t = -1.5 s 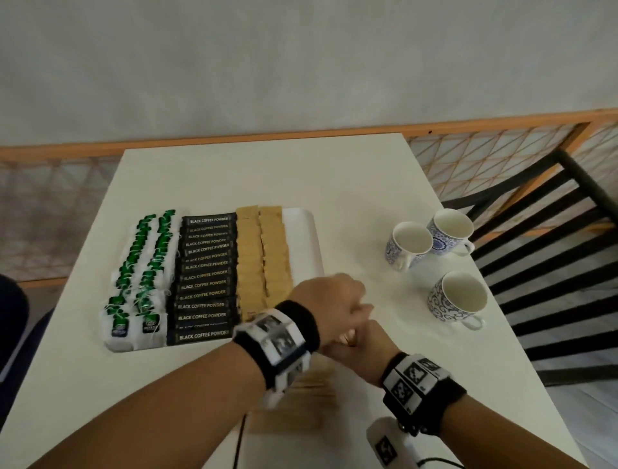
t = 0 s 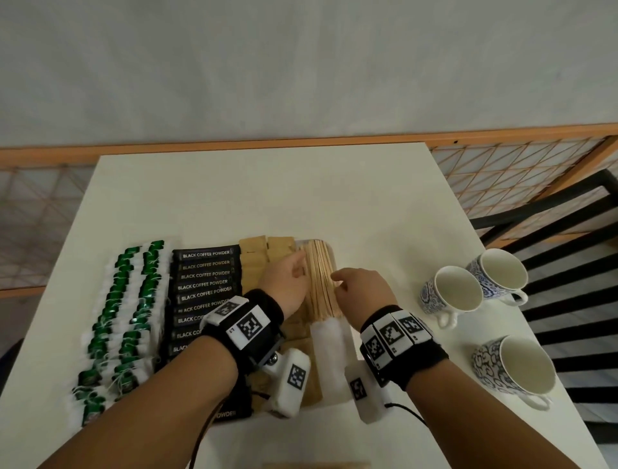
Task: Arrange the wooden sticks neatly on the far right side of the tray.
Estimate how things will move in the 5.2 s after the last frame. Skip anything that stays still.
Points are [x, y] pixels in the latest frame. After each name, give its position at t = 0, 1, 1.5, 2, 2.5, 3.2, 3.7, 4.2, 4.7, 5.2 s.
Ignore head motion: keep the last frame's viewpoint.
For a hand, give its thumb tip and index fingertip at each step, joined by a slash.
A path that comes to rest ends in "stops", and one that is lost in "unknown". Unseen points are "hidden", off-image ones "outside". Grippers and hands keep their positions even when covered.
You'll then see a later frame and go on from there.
bundle of wooden sticks: [317, 465] [317, 465] [317, 465] [298, 454] [298, 412] [297, 400] [299, 400] [300, 403] [304, 399] [297, 396]
left hand: [305, 275]/[308, 247] [327, 317]/[305, 259] [297, 384]/[303, 373] outside/[283, 464] outside/[277, 444] [277, 460]/[276, 423] [283, 452]/[280, 421] [285, 456]/[281, 418] [285, 461]/[287, 449] [278, 444]/[298, 445]
right hand: [344, 282]/[332, 271] [323, 317]/[329, 272] [318, 428]/[307, 409] outside outside/[298, 447] [299, 463]/[294, 430] [295, 464]/[290, 430] [298, 465]/[292, 433] outside/[297, 437] outside/[221, 464]

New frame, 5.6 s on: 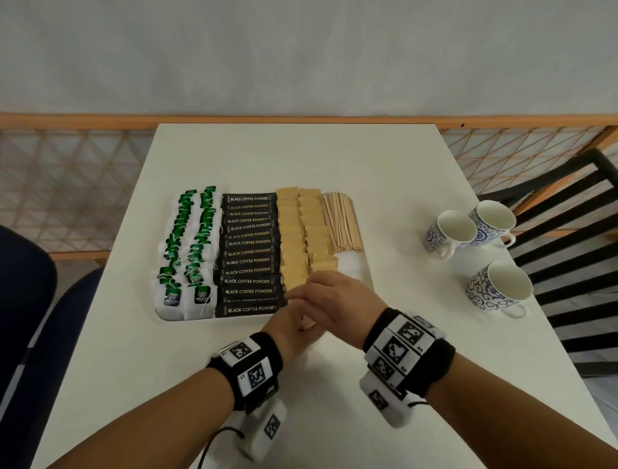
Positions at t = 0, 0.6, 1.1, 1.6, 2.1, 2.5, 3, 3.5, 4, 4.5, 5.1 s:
bundle of wooden sticks: [314, 319] [307, 311] [321, 322] [347, 245] [345, 251] [350, 265] [350, 266] stops
left hand: [323, 322]/[321, 311] [321, 306]/[321, 279] [342, 300]/[325, 305] [331, 242]/[335, 246] [341, 255]/[360, 251] [340, 261]/[359, 255] [322, 235]/[330, 218] [333, 230]/[345, 216] [345, 234]/[365, 215] [344, 238]/[370, 213] [334, 234]/[356, 211]
right hand: [294, 300]/[286, 293] [302, 332]/[305, 321] [300, 350]/[291, 346] [341, 254]/[351, 259] [347, 254]/[349, 262] [363, 256]/[360, 257] [367, 258]/[363, 254] [369, 295]/[365, 263] [370, 289]/[362, 263] [373, 285]/[363, 260] [373, 281]/[363, 261]

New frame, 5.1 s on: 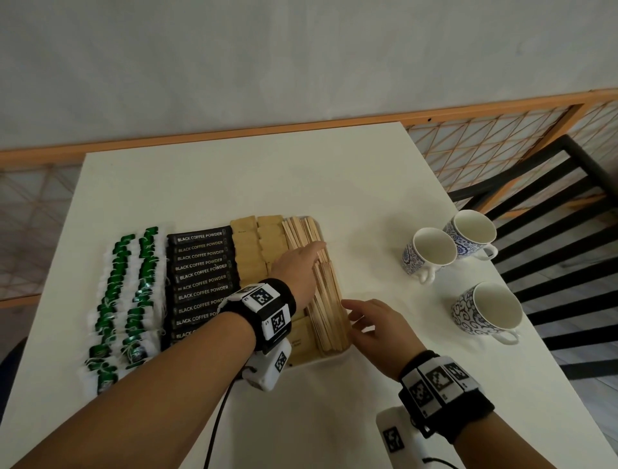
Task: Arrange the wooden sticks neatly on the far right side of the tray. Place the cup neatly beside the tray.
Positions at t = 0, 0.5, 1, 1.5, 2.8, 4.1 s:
bundle of wooden sticks: [327, 307] [303, 184] stops
white tray of sachets: [219, 298] [219, 298] [219, 298] [219, 298] [219, 222] [216, 184]
left hand: [300, 270]/[323, 239] [215, 295]/[228, 276] [93, 391]/[105, 361] [91, 427]/[80, 407] [126, 294]/[125, 286] [140, 283]/[148, 280]
right hand: [349, 323]/[336, 300] [353, 347]/[351, 321] [344, 347]/[356, 319] [367, 365]/[360, 343] [321, 255]/[326, 249] [312, 259]/[320, 242]

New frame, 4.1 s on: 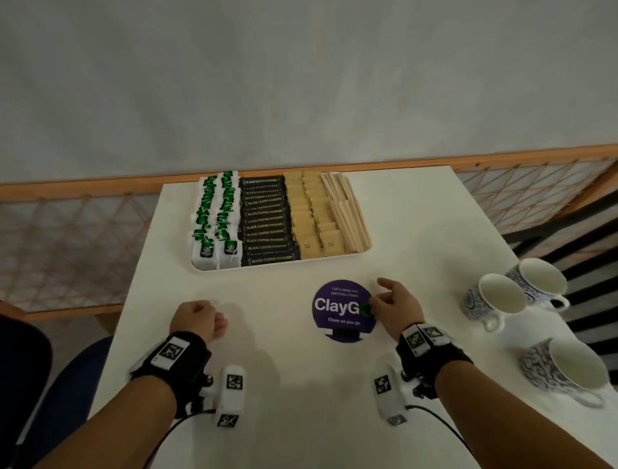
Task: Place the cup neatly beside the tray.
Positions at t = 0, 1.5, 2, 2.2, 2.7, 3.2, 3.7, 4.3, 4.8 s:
blue floral patterned cup: [494, 299] [497, 298] [428, 252] [382, 223] [359, 183] [363, 190] [368, 190] [389, 190] [380, 193]
blue medallion patterned cup: [537, 283] [538, 283] [497, 240] [457, 203] [402, 178] [367, 169] [366, 166] [375, 161] [375, 161]
left hand: [208, 308]/[215, 306] [503, 318]/[514, 326] [433, 269]/[444, 271] [390, 242]/[401, 244] [362, 198]/[374, 199] [365, 205]/[377, 204] [371, 205]/[383, 205] [401, 201]/[405, 215] [386, 207]/[393, 209]
right hand: [370, 296]/[377, 280] [554, 295]/[546, 305] [518, 247]/[515, 257] [477, 209]/[476, 219] [415, 183]/[413, 194] [383, 174]/[380, 182] [377, 173]/[379, 175] [390, 182]/[391, 178] [377, 198]/[377, 176]

